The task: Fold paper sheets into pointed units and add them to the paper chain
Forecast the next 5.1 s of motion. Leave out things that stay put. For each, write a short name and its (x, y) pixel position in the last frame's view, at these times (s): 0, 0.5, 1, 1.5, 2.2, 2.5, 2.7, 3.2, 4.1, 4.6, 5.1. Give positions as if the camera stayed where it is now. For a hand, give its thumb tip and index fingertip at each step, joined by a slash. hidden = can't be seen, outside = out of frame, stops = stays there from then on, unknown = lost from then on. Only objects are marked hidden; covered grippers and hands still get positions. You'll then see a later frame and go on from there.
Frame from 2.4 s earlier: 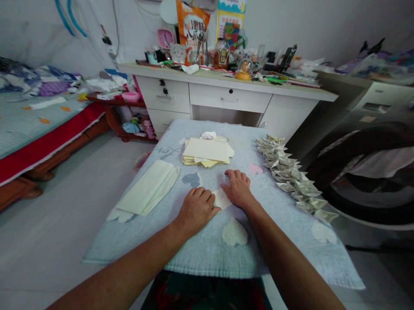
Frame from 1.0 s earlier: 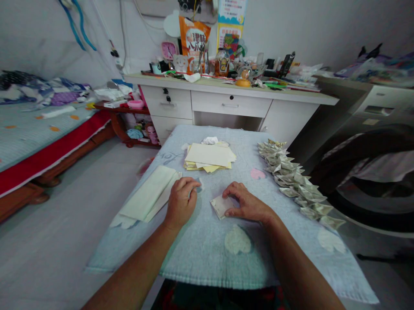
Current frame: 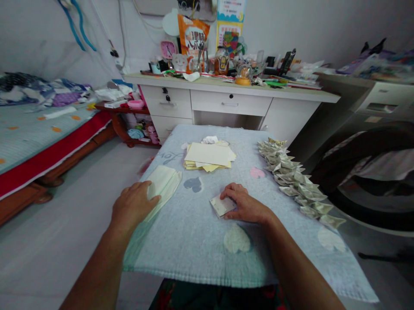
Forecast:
pale green paper covering a dark phone: (149, 191) (146, 184) (137, 184) (135, 183) (138, 184) (143, 182) (148, 187) (150, 190) (147, 192) stops
left hand: (158, 195)/(150, 184) (147, 187)/(146, 183) (134, 181)/(137, 187) (134, 180)/(136, 181) (136, 181)/(138, 182) (142, 184)/(144, 180) (148, 189)/(148, 183) (155, 194)/(155, 188) (213, 216)/(220, 209) (223, 210)/(221, 212) (220, 207)/(217, 209)
right hand: (226, 219)/(221, 201) (226, 219)/(221, 201) (226, 218)/(221, 202) (226, 219)/(221, 201) (226, 220)/(221, 202) (226, 219)/(222, 202) (226, 218)/(221, 201) (226, 219)/(222, 201) (231, 211)/(224, 201) (233, 214)/(228, 204) (231, 209)/(227, 207)

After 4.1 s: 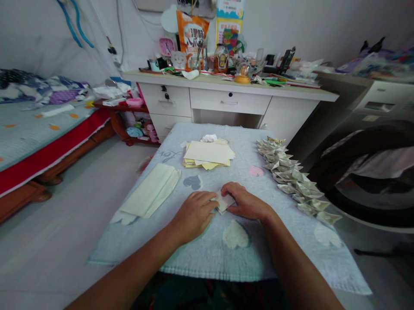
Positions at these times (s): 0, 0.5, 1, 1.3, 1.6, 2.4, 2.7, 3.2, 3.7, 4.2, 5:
left hand: (212, 213)/(219, 207) (222, 208)/(220, 209) (218, 204)/(216, 207) (218, 204)/(217, 205) (218, 203)/(217, 206) (215, 199)/(214, 203) (216, 198)/(214, 202) (216, 198)/(213, 201) (216, 197)/(212, 199) (213, 197)/(210, 198) (221, 209)/(227, 206)
right hand: (230, 208)/(223, 198) (231, 211)/(226, 201) (230, 206)/(226, 204) (231, 203)/(227, 203) (226, 206)/(222, 204) (230, 199)/(232, 201) (229, 198)/(232, 201) (230, 196)/(234, 201) stops

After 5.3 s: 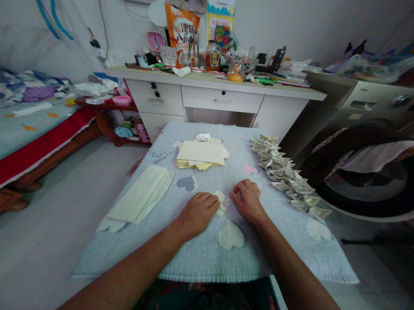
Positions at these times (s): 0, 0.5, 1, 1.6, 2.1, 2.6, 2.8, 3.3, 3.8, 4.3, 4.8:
small folded cream paper sheet: (221, 204) (220, 203) (220, 205) (216, 204) (216, 203) (217, 204) (217, 203) (218, 203) (217, 204) (215, 192) (212, 192)
left hand: (216, 210)/(221, 206) (216, 210)/(221, 206) (217, 208)/(218, 206) (204, 197)/(205, 198) (207, 200)/(204, 201) (208, 201)/(217, 199) (207, 201)/(216, 199) (207, 201)/(216, 199) (208, 201)/(217, 196) (208, 196)/(209, 194) (209, 195)/(206, 187)
right hand: (232, 193)/(233, 194) (232, 199)/(229, 187) (226, 199)/(218, 198) (220, 203)/(214, 202) (217, 214)/(211, 205) (216, 216)/(212, 204) (219, 216)/(215, 204) (231, 213)/(227, 204) (219, 199)/(225, 194) (216, 197)/(217, 185) (217, 195)/(216, 197)

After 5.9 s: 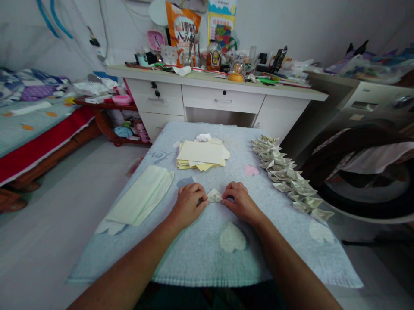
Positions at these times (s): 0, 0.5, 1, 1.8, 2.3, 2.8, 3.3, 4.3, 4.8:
left hand: (207, 202)/(206, 203) (206, 198)/(204, 201) (206, 197)/(203, 200) (215, 207)/(223, 203) (211, 206)/(220, 201) (214, 202)/(220, 201) (214, 201)/(219, 201) (208, 198)/(203, 199) (197, 198)/(198, 197)
right hand: (222, 202)/(222, 201) (222, 197)/(224, 199) (221, 197)/(225, 200) (221, 196)/(225, 200) (226, 193)/(229, 194) (224, 196)/(225, 195) (228, 194)/(227, 194) (214, 197)/(217, 198) (210, 197)/(216, 198)

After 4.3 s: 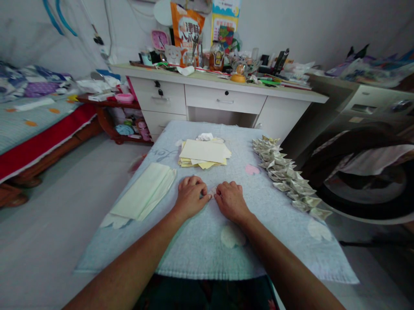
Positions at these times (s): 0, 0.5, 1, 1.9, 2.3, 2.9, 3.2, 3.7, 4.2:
left hand: (209, 196)/(205, 196) (198, 195)/(200, 194) (209, 198)/(210, 197) (208, 198)/(210, 198) (213, 202)/(219, 193) (211, 190)/(215, 188) (210, 192)/(214, 183) (210, 191)/(209, 191) (219, 202)/(216, 190)
right hand: (216, 195)/(218, 196) (212, 194)/(218, 196) (214, 196)/(218, 195) (229, 194)/(221, 194) (225, 197)/(221, 194) (221, 190)/(222, 185) (217, 195)/(216, 192) (218, 198)/(215, 197) (215, 195)/(219, 194)

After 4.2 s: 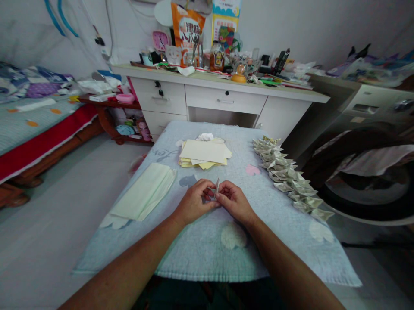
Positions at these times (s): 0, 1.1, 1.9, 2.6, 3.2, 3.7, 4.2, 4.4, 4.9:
left hand: (220, 203)/(216, 191) (214, 193)/(212, 185) (216, 198)/(213, 182) (216, 200)/(214, 195) (212, 191)/(212, 190) (210, 199)/(217, 193) (211, 200)/(214, 200) stops
right hand: (216, 195)/(220, 195) (223, 195)/(215, 190) (218, 191)/(219, 195) (219, 190)/(219, 195) (225, 200)/(221, 191) (226, 199)/(221, 194) (222, 202)/(217, 198) (219, 200)/(216, 199) (219, 199)/(217, 200)

